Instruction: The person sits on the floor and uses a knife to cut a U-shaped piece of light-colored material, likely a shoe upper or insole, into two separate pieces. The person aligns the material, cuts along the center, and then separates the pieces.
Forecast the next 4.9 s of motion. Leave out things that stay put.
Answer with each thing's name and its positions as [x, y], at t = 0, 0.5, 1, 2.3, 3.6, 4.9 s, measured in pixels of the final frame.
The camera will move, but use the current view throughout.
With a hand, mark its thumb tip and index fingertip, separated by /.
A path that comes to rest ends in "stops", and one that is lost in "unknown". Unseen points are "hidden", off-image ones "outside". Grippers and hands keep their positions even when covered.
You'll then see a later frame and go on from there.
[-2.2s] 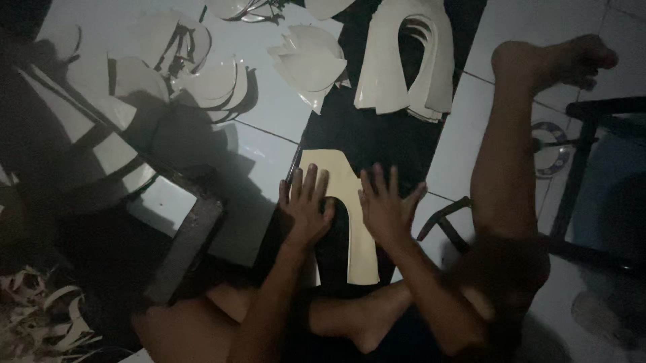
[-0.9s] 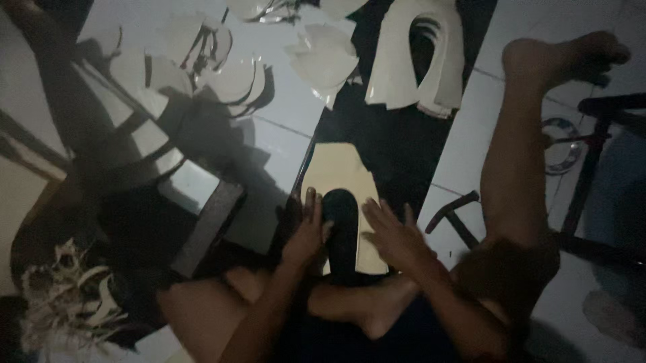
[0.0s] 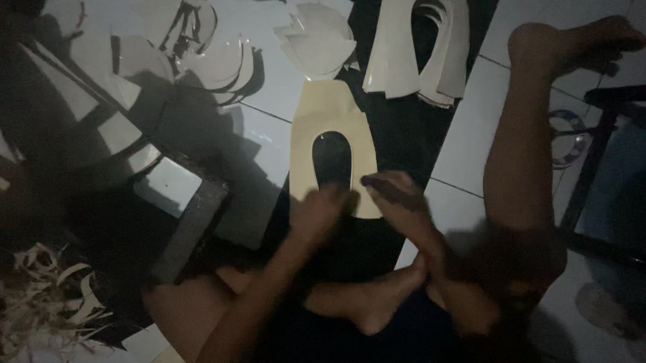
cream U-shaped shoe upper: [331, 119] [330, 118] [331, 120] [381, 169] [376, 165] [353, 215]
dark cobbler's hammer: [389, 192] [369, 210] [370, 154] [390, 203] [393, 184] [387, 129]
left hand: [339, 204]/[345, 193] [341, 234]/[347, 216] [344, 228]/[348, 214] [363, 201]/[359, 188] [367, 200]/[358, 184] [374, 210]/[373, 182]
right hand: [373, 192]/[372, 178] [354, 209]/[349, 194] [350, 156]/[349, 143] [372, 198]/[373, 191] [377, 180]/[377, 172] [366, 130]/[369, 124]

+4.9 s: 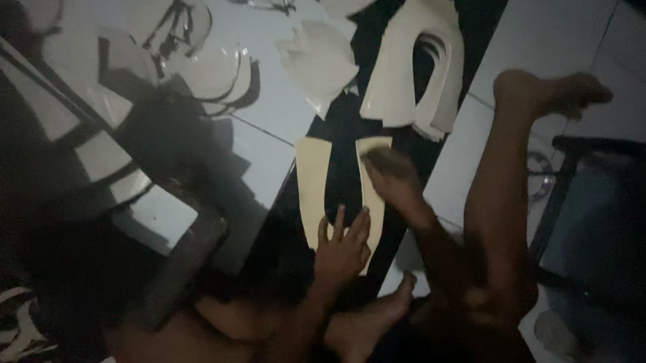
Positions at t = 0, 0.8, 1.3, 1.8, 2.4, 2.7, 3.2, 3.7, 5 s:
cream U-shaped shoe upper: [343, 245] [342, 245] [354, 248] [354, 256] [358, 258] [369, 256] [421, 288] [442, 268] [489, 29]
dark cobbler's hammer: [389, 164] [397, 198] [413, 151] [386, 266] [402, 257] [432, 220] [444, 220] stops
left hand: [365, 242]/[367, 213] [372, 239]/[371, 210] [356, 255]/[358, 230] [344, 256]/[346, 228] [323, 260]/[319, 233] [335, 238]/[337, 217] [347, 244]/[354, 230] [320, 225]/[334, 221] [295, 217]/[294, 224]
right hand: [366, 161]/[368, 154] [376, 197]/[373, 187] [382, 145]/[387, 142] [364, 254]/[362, 241] [382, 249]/[382, 225] [415, 222]/[410, 203] [412, 219]/[411, 187] [419, 222]/[418, 214] [471, 73]/[481, 67]

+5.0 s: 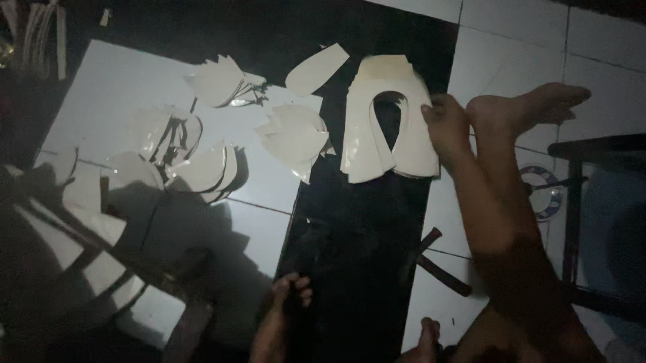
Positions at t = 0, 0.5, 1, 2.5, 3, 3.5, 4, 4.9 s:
cream U-shaped shoe upper: [389, 83] [406, 75] [364, 112] [364, 112] [364, 112] hidden hidden hidden
cream U-shaped shoe upper: hidden hidden hidden [279, 261] [289, 248] [305, 279] [278, 274] [269, 254]
left hand: [287, 272]/[295, 277] [318, 282]/[324, 283] outside/[209, 341] [274, 260]/[298, 243] [280, 257]/[278, 244] [305, 321]/[313, 307] [275, 269]/[276, 262] [348, 262]/[346, 245]
right hand: [425, 106]/[438, 97] [356, 145]/[384, 97] [372, 236]/[377, 219] [383, 254]/[374, 238] [374, 250]/[376, 234] [419, 212]/[395, 216] [367, 252]/[376, 237] [367, 251]/[359, 243]

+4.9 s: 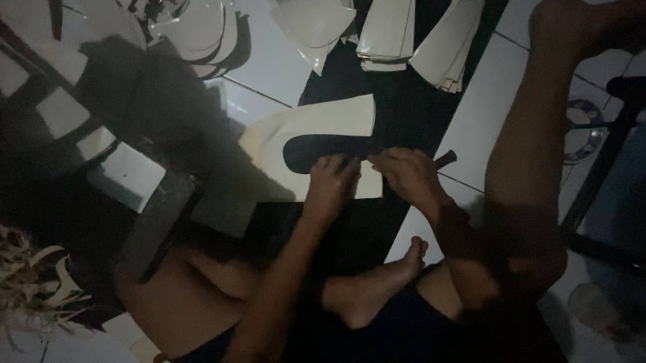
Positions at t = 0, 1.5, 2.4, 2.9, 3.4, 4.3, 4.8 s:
dark cobbler's hammer: [436, 171] [431, 171] [409, 156] [406, 154] [395, 157] [392, 171] [378, 174]
cream U-shaped shoe upper: [271, 159] [287, 164] [286, 172] stops
left hand: [355, 178]/[356, 160] [371, 163]/[378, 150] [371, 175]/[379, 157] [365, 173]/[371, 163] [363, 171]/[368, 162] [353, 180]/[358, 171] [352, 183]/[342, 177]
right hand: [378, 168]/[370, 160] [426, 193]/[438, 180] [401, 165]/[404, 159] [402, 169]/[405, 159] [391, 167]/[395, 157] [386, 176]/[385, 162] [379, 177]/[383, 171]

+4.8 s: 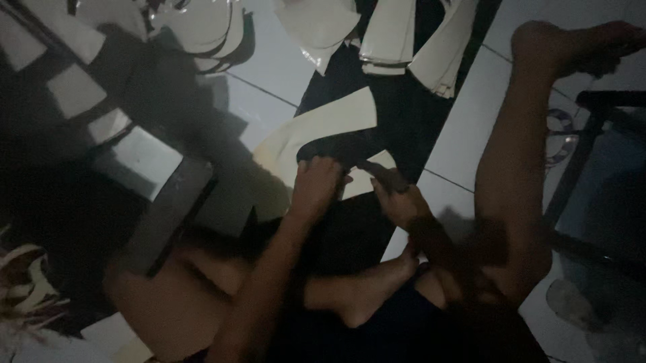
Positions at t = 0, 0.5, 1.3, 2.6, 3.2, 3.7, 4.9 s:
dark cobbler's hammer: [385, 176] [381, 182] [405, 167] [387, 177] [390, 178] [374, 183] [397, 173]
cream U-shaped shoe upper: [283, 169] [284, 168] [299, 169] [302, 167] [305, 172] [305, 171] [324, 185]
left hand: [346, 185]/[336, 178] [342, 179]/[342, 173] [357, 175]/[356, 169] [356, 178]/[353, 170] [346, 180]/[350, 175] [352, 179]/[344, 173] [362, 175]/[359, 177]
right hand: [375, 179]/[377, 174] [366, 184]/[365, 169] [393, 169]/[392, 157] [374, 180]/[376, 168] [376, 182]/[376, 167] [369, 186]/[373, 178] [382, 176]/[376, 158]

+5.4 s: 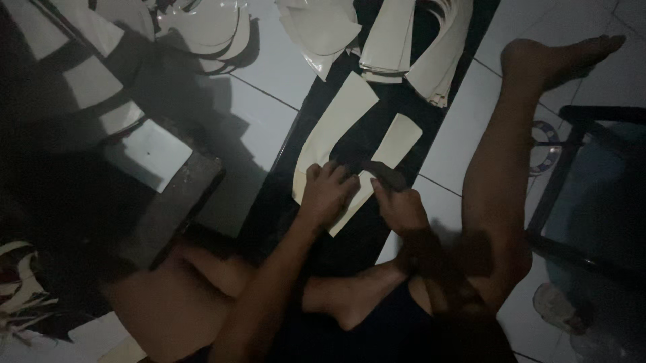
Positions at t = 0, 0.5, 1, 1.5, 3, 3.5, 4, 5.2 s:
dark cobbler's hammer: [387, 176] [383, 182] [381, 186] [377, 190] [376, 185] [378, 183] [370, 186] [371, 188]
cream U-shaped shoe upper: [325, 192] [325, 192] [329, 193] [330, 193] [342, 194] stops
left hand: [354, 189]/[357, 180] [350, 189]/[352, 186] [346, 192]/[349, 185] [349, 187]/[348, 178] [347, 188]/[347, 174] [345, 187]/[348, 183] [334, 191]/[343, 181] [330, 190]/[337, 185]
right hand: [376, 183]/[377, 175] [370, 188]/[371, 174] [372, 192]/[371, 178] [367, 196]/[367, 185] [370, 192]/[373, 186] [370, 191]/[375, 188] [365, 194]/[368, 188] [358, 195]/[355, 176]

